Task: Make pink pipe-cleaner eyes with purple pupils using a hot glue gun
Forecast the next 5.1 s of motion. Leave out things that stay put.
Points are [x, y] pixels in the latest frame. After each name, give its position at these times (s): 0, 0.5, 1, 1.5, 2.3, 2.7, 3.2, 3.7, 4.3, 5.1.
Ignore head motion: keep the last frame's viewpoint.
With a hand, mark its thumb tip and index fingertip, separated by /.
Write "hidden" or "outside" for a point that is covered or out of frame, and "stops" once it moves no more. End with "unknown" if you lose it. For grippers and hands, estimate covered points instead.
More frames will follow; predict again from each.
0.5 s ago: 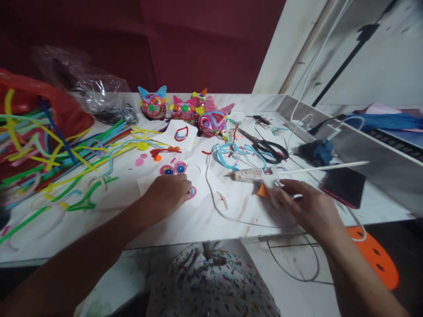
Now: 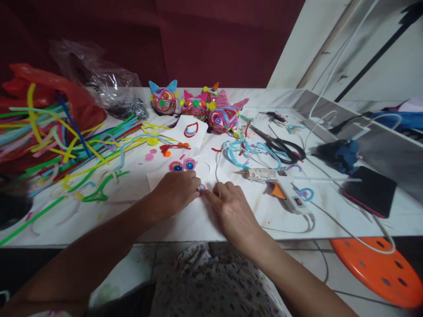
left hand: [197, 191]/[194, 192] [196, 191]/[193, 190] [196, 191]/[192, 192] [196, 190]/[192, 192] [195, 191]/[191, 194] [196, 192]/[190, 196] [195, 191]/[189, 197] [196, 191]/[190, 196] [194, 193]/[188, 197] [193, 193]/[187, 200]

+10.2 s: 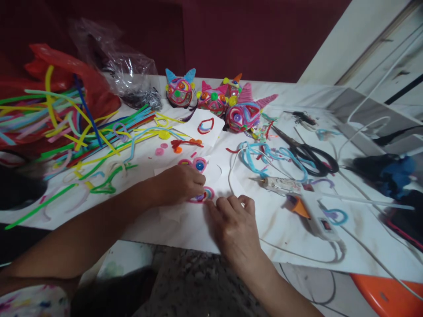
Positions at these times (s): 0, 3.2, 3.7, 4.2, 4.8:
white hot glue gun with orange trigger: [306, 195] hidden [294, 180] [264, 174] [259, 170]

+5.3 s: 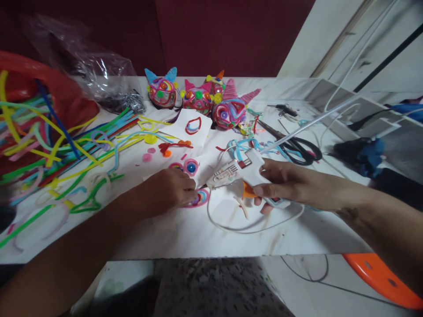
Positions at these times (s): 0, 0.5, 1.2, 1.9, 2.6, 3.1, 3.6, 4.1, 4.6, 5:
white hot glue gun with orange trigger: [246, 170] [241, 170] [237, 172] [237, 171] [238, 171] [238, 170] [238, 170] [240, 169] [246, 171] [254, 173]
right hand: [247, 194]/[259, 192] [245, 196]/[253, 188] [239, 194]/[244, 183] [237, 193]/[258, 185] [239, 192]/[260, 185] [241, 190]/[259, 184] [242, 189]/[260, 187] [243, 191]/[255, 183] [250, 192]/[257, 185] [257, 190]/[261, 189]

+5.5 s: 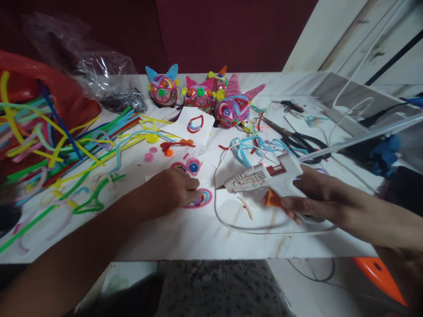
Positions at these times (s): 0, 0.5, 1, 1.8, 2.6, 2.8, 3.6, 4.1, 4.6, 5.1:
white hot glue gun with orange trigger: [276, 178] [297, 179] [318, 180] [300, 184] stops
left hand: [198, 194]/[195, 197] [196, 195]/[195, 198] [195, 191]/[193, 197] [196, 191]/[190, 197] [199, 193]/[188, 200] [200, 193]/[188, 200] [199, 194]/[186, 200] [199, 193]/[186, 201] [198, 193]/[187, 201] [200, 194]/[189, 200]

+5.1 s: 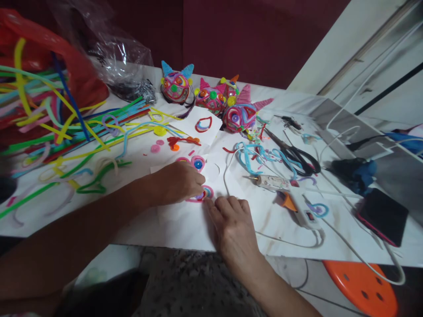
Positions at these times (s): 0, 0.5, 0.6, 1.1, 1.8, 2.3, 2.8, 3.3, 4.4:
left hand: [203, 190]/[192, 194] [203, 190]/[191, 194] [203, 190]/[190, 194] [202, 189]/[190, 193] [204, 189]/[189, 194] [201, 189]/[189, 193] [203, 189]/[193, 192] [203, 189]/[195, 191] [203, 180]/[205, 182]
right hand: [211, 209]/[204, 205] [211, 208]/[206, 203] [211, 208]/[206, 203] [215, 209]/[206, 201] [214, 210]/[206, 200] [214, 211]/[206, 202] [215, 212]/[206, 202] [215, 212]/[206, 202] [250, 250]/[239, 235]

